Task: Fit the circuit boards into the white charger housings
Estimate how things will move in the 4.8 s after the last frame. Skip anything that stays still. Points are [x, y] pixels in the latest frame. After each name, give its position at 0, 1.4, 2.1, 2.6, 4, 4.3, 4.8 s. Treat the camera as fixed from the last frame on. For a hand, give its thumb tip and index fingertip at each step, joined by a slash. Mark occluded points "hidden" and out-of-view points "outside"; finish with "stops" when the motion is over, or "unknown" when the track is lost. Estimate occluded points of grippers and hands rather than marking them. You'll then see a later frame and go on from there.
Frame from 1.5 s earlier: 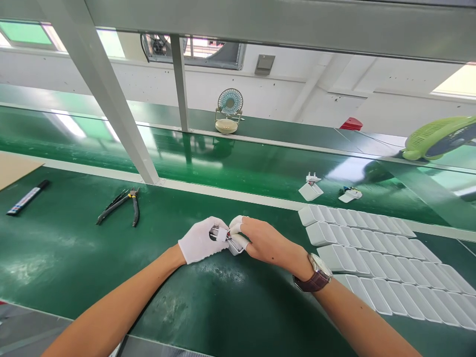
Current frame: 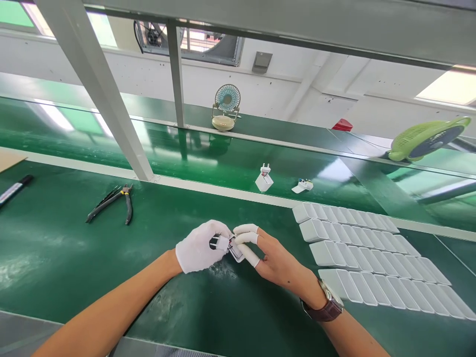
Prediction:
white charger housing: [298, 188] hidden [259, 215] [243, 225] stops
circuit board with white plug: [306, 184] hidden [265, 219] [256, 218] stops
black tweezers: [105, 199] [105, 199] [105, 199] hidden [217, 236] stops
right hand: [241, 248]/[232, 243] [232, 257]/[234, 231] [234, 252]/[231, 234] [233, 249]/[228, 225] [239, 252]/[228, 230] stops

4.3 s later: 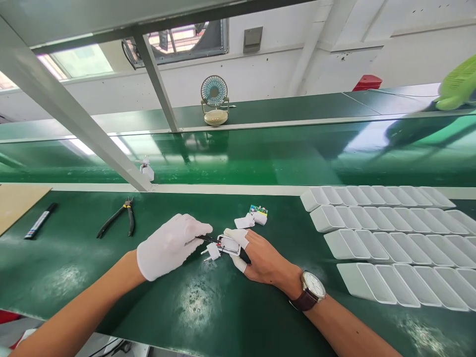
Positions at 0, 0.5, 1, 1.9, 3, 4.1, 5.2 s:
white charger housing with wired plug: [229, 245] [229, 245] [229, 245] [229, 244] [227, 248] [213, 252] [220, 250]
black tweezers: [206, 238] [209, 239] [213, 239] [200, 230] [217, 257] [103, 212] [95, 220]
left hand: [197, 234]/[208, 233] [198, 233]/[211, 233] [200, 232]/[210, 238] [199, 229]/[205, 222] [209, 248]/[207, 259] [101, 213]/[102, 216] [224, 252]/[226, 216]
right hand: [238, 252]/[224, 230] [237, 252]/[224, 231] [238, 252]/[224, 232] [236, 251]/[224, 231] [238, 257]/[227, 259] [238, 237]/[224, 236] [238, 240]/[231, 227]

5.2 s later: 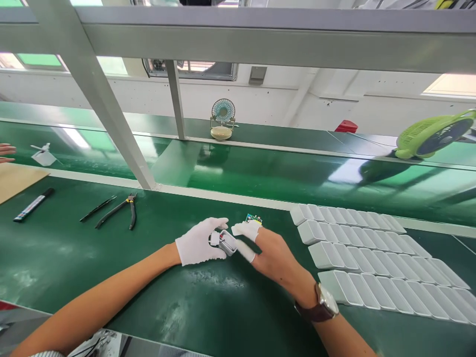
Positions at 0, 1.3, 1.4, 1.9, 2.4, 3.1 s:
white charger housing with wired plug: [227, 243] [226, 244] [224, 247] [224, 238] [205, 201] [136, 157]
left hand: [222, 252]/[228, 219] [230, 259]/[228, 237] [227, 257]/[227, 238] [222, 257]/[224, 228] [210, 203]/[205, 199] [249, 231]/[248, 228]
right hand: [239, 239]/[233, 227] [233, 240]/[222, 248] [232, 241]/[221, 249] [232, 248]/[227, 242] [244, 246]/[238, 235] [260, 230]/[260, 236]

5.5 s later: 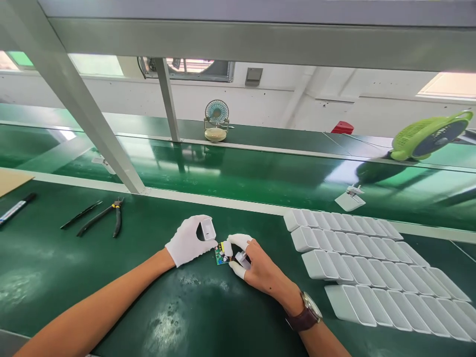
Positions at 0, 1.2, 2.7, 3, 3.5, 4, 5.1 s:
white charger housing: [208, 230] [213, 247] [212, 249] [214, 249] [209, 249] [208, 245] [214, 242]
left hand: [211, 240]/[209, 217] [214, 251]/[221, 230] [216, 251]/[221, 232] [218, 257]/[223, 235] [214, 251]/[217, 239] [215, 262]/[219, 233] [207, 248]/[199, 206]
right hand: [236, 260]/[226, 241] [238, 258]/[230, 232] [235, 258]/[229, 234] [229, 260]/[227, 234] [232, 256]/[220, 239] [222, 258]/[210, 244] [223, 249]/[212, 238]

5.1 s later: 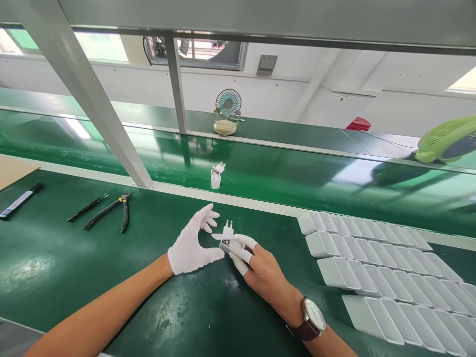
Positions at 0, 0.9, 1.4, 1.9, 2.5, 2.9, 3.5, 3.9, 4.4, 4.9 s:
left hand: [218, 251]/[211, 206] [234, 258]/[235, 234] [219, 231]/[223, 237] [219, 233]/[225, 237] [228, 249]/[226, 239] [219, 252]/[208, 248] [221, 247]/[218, 246] [213, 250]/[214, 244] [216, 252]/[224, 240] [234, 259]/[233, 231]
right hand: [235, 253]/[224, 241] [242, 238]/[228, 240] [240, 238]/[232, 247] [242, 238]/[235, 247] [232, 257]/[226, 244] [234, 259]/[232, 245] [234, 259]/[237, 246] [234, 261]/[239, 247] [236, 259]/[233, 243] [244, 237]/[232, 237]

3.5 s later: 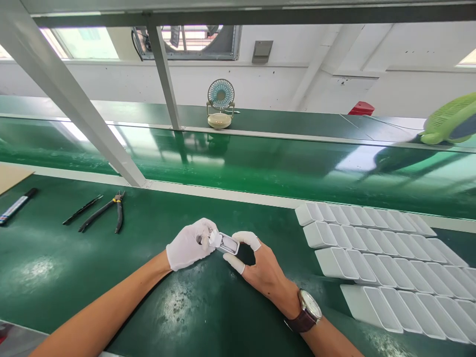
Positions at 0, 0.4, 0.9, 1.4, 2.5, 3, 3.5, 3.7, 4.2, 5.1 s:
white charger housing: [228, 244] [227, 245] [228, 245] [228, 243] [215, 230] [220, 244] [223, 245] [218, 241] [216, 242] [179, 165]
left hand: [215, 242]/[212, 240] [208, 245]/[208, 238] [211, 246]/[219, 234] [228, 253]/[228, 225] [221, 239]/[212, 230] [215, 223]/[218, 257] [215, 226]/[217, 263] [226, 247]/[220, 238] [220, 256]/[220, 224] [184, 164]/[181, 165]
right hand: [229, 252]/[232, 239] [229, 255]/[234, 241] [231, 253]/[228, 237] [237, 231]/[227, 231] [232, 249]/[225, 235] [226, 254]/[227, 228] [228, 252]/[228, 230] [229, 253]/[225, 235] [230, 250]/[216, 240] [233, 248]/[222, 239]

